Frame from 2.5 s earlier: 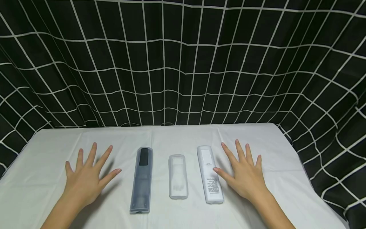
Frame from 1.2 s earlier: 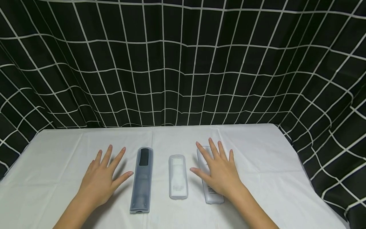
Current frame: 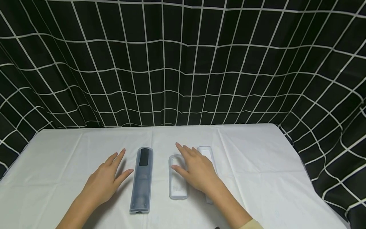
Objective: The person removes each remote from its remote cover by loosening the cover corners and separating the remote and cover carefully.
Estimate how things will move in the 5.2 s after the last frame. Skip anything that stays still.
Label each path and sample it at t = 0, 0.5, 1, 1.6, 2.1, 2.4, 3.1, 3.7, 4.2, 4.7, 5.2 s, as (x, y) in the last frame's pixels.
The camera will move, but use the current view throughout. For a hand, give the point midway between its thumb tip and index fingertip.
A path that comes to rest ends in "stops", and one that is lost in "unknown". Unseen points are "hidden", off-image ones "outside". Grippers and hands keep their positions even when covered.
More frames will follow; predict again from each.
left hand: (142, 155) (144, 154) (148, 151) (150, 151) (149, 152) (149, 154) (150, 155) (147, 149) (149, 146) (149, 144) (149, 141)
right hand: (183, 151) (176, 150) (170, 150) (164, 151) (161, 152) (162, 153) (162, 155) (161, 152) (161, 150) (160, 146) (160, 144)

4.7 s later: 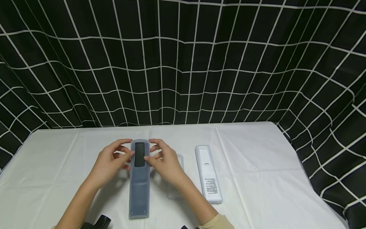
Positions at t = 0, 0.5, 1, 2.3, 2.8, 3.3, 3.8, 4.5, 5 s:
black remote control: (140, 179) (139, 175) (140, 171) (142, 166) (142, 167) (142, 168) stops
long translucent silicone remote cover: (140, 180) (139, 176) (140, 172) (142, 168) (142, 169) (142, 170) stops
right hand: (157, 145) (158, 143) (157, 141) (159, 138) (157, 139) stops

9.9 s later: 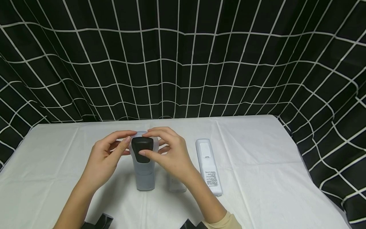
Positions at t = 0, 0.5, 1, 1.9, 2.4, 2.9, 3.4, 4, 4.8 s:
black remote control: (144, 164) (141, 159) (141, 157) (143, 145) (144, 141) (137, 145) (137, 150) (145, 147) (148, 147)
long translucent silicone remote cover: (144, 165) (141, 160) (141, 158) (141, 147) (141, 143) (134, 145) (134, 150) (141, 147) (143, 147)
left hand: (145, 134) (147, 135) (150, 137) (152, 146) (147, 147) (139, 147) (138, 147) (133, 146) (128, 144)
right hand: (154, 142) (159, 136) (163, 132) (174, 126) (175, 125) (167, 131) (171, 141) (183, 140) (185, 141)

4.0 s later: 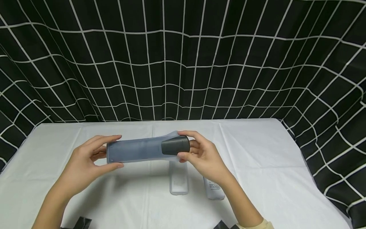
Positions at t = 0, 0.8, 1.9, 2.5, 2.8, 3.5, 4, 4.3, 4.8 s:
black remote control: (148, 149) (151, 148) (156, 146) (158, 145) (159, 145) (161, 146) (161, 147) stops
long translucent silicone remote cover: (144, 149) (146, 148) (150, 146) (150, 145) (151, 145) (152, 146) (152, 148) stops
left hand: (136, 147) (131, 145) (131, 147) (129, 147) (129, 146) (130, 145) (139, 144) (141, 150) (139, 153)
right hand: (186, 142) (188, 144) (192, 143) (195, 142) (196, 141) (198, 141) stops

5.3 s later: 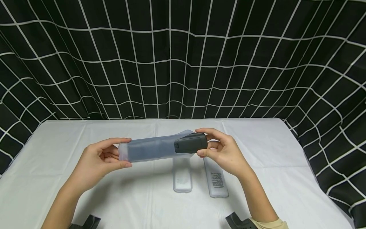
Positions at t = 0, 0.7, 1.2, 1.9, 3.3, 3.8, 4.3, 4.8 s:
black remote control: (168, 147) (169, 146) (169, 147) (168, 149) (171, 147) (174, 146) (176, 145) (177, 144)
left hand: (143, 150) (142, 149) (141, 149) (140, 149) (138, 148) (137, 147) (135, 146) (133, 146)
right hand: (204, 140) (205, 140) (206, 141) (206, 144) (208, 144) (210, 143) (212, 141) (214, 141)

